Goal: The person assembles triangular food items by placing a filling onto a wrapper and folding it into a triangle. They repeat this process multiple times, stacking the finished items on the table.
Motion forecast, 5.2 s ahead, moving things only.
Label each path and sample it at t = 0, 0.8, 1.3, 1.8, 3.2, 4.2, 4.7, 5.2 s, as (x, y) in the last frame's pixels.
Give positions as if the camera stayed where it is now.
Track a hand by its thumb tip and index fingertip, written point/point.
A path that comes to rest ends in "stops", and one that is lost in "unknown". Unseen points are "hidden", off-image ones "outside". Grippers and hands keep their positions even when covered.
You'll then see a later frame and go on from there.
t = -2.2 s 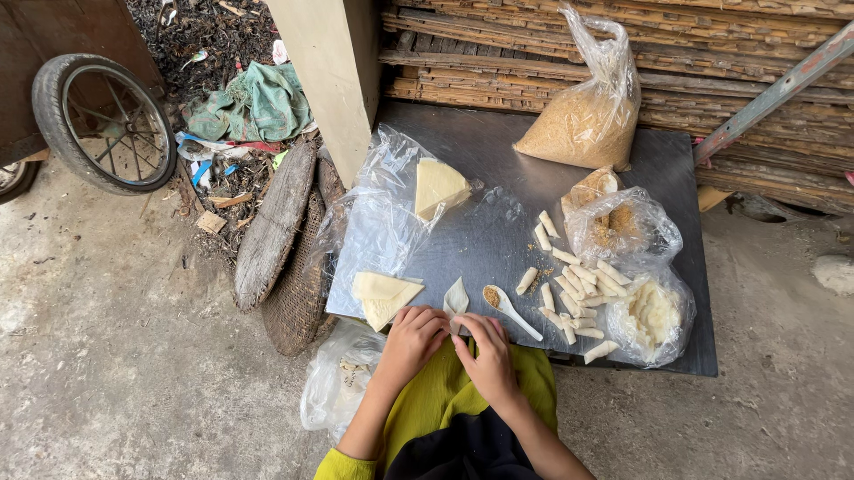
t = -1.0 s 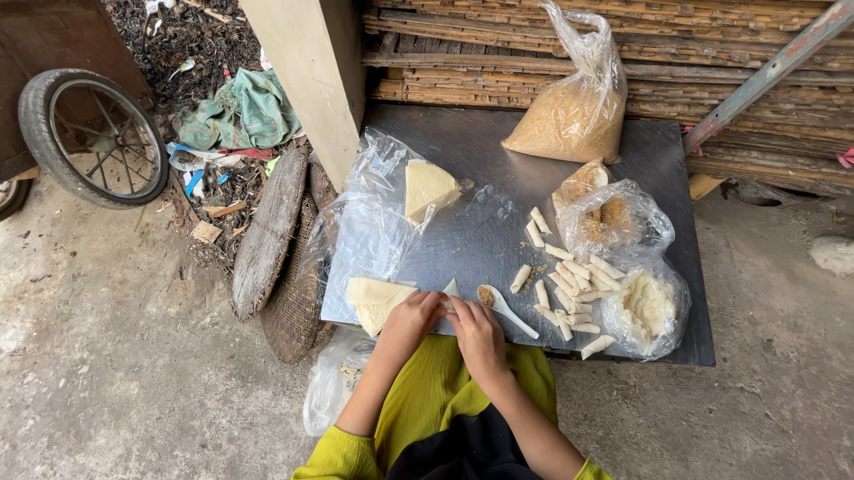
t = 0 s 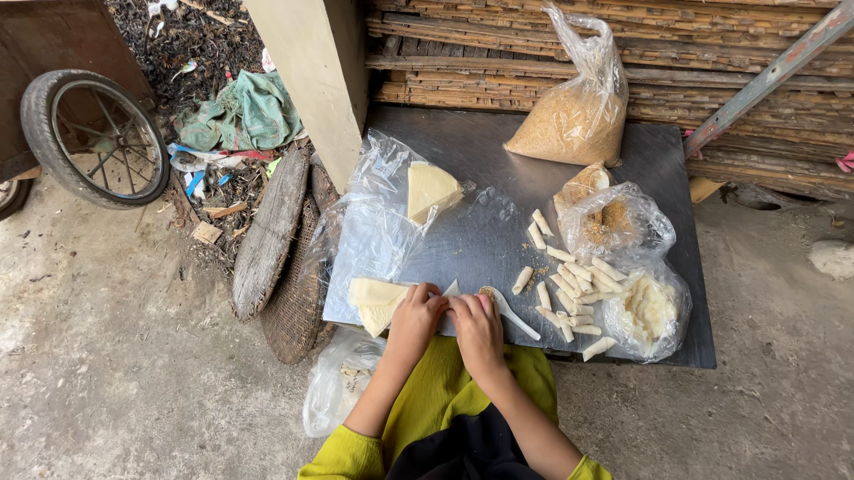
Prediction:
filled pastry wrapper roll: (448, 301) (452, 311) (451, 306) (453, 301) (545, 286) stops
triangular pastry wrapper: hidden hidden hidden hidden (391, 295) (462, 299) (476, 238) (474, 236)
left hand: (444, 308)/(445, 300) (445, 316)/(445, 308) (446, 308)/(444, 302) (446, 309)/(449, 297) (381, 296)/(376, 291) (450, 300)/(449, 282) (463, 236)/(464, 218) (461, 232)/(462, 214)
right hand: (451, 314)/(452, 300) (451, 318)/(455, 306) (452, 311)/(456, 303) (453, 309)/(460, 294) (547, 314)/(549, 301) (477, 309)/(478, 296) (484, 250)/(486, 239) (499, 264)/(504, 247)

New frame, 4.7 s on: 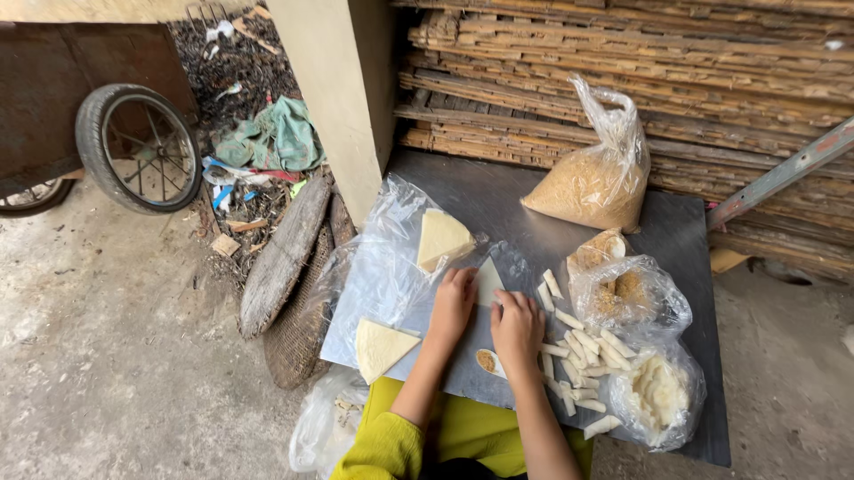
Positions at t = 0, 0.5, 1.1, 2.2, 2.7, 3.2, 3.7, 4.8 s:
triangular pastry wrapper: hidden hidden (397, 344) (389, 347) (375, 338) (377, 342) (379, 341) (414, 345)
left hand: (473, 285)/(475, 267) (471, 281)/(473, 263) (392, 353)/(377, 335) (366, 336)/(362, 336) (370, 340)/(370, 338) (378, 343)/(378, 341) (379, 343)/(378, 343) (416, 337)/(413, 343)
right hand: (493, 302)/(497, 290) (507, 319)/(514, 301) (509, 324)/(507, 316) (527, 379)/(539, 354) (374, 350)/(378, 342) (379, 345)/(387, 343) (385, 355)/(390, 346) (418, 349)/(419, 340)

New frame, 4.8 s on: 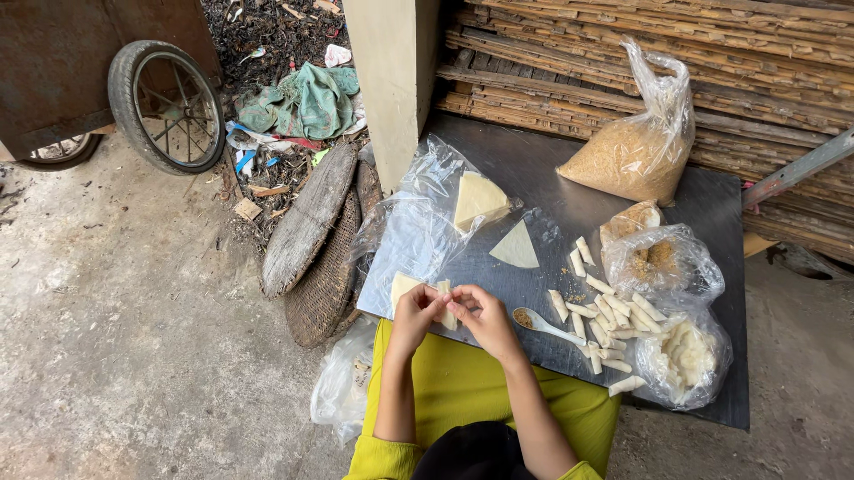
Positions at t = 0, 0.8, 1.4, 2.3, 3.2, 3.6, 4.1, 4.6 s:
triangular pastry wrapper: (444, 303) (555, 238) (508, 259) stops
triangular pastry wrapper: hidden (431, 294) (430, 296) (462, 306) (466, 307) (469, 310) (468, 322) (485, 301)
left hand: (445, 296)/(442, 302) (424, 288)/(428, 290) (423, 291)/(423, 283) (457, 300)/(461, 296) (461, 301)/(456, 300) (461, 301)/(460, 291) (467, 311)/(469, 308) (446, 297)/(448, 294)
right hand: (450, 305)/(451, 297) (538, 248)/(541, 246) (496, 281)/(499, 277) (468, 305)/(464, 303) (475, 300)/(473, 299) (479, 299)/(476, 298) (479, 300)/(469, 294) (502, 295)/(499, 293)

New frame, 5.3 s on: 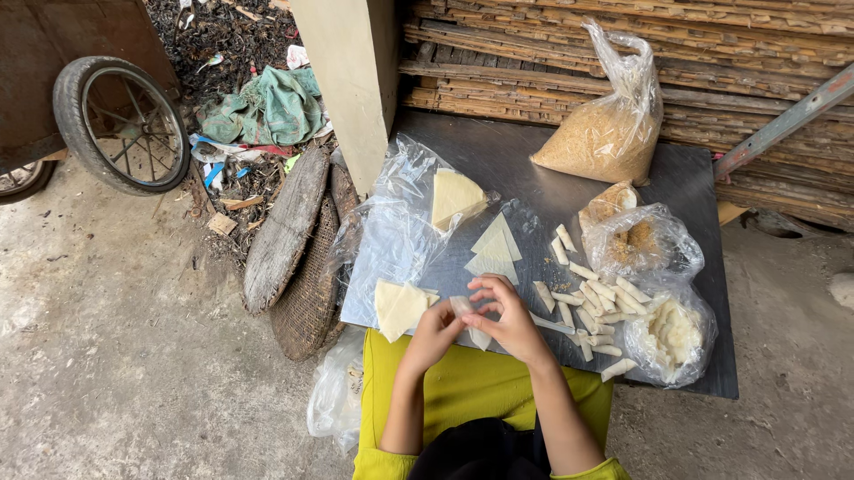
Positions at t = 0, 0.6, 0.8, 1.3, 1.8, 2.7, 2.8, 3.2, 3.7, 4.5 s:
triangular pastry wrapper: (471, 320) (478, 255) (488, 247) (484, 278) (492, 279) stops
triangular pastry wrapper: hidden hidden (410, 299) (412, 301) (446, 321) (471, 332) (470, 324) (486, 304) stops
left hand: (470, 316)/(471, 315) (439, 303)/(445, 295) (422, 313)/(412, 297) (421, 327)/(411, 304) (440, 315)/(446, 319) (465, 325)/(469, 304) (467, 309)/(473, 288) (485, 283)/(497, 269) (471, 326)/(474, 310) (480, 334)/(481, 325)
right hand: (466, 317)/(470, 287) (486, 259)/(486, 255) (493, 260)/(496, 254) (484, 300)/(487, 291) (464, 326)/(463, 300) (481, 321)/(483, 314) (487, 319)/(490, 309) (546, 331)/(555, 313) (559, 329)/(567, 318) (500, 333)/(504, 317)

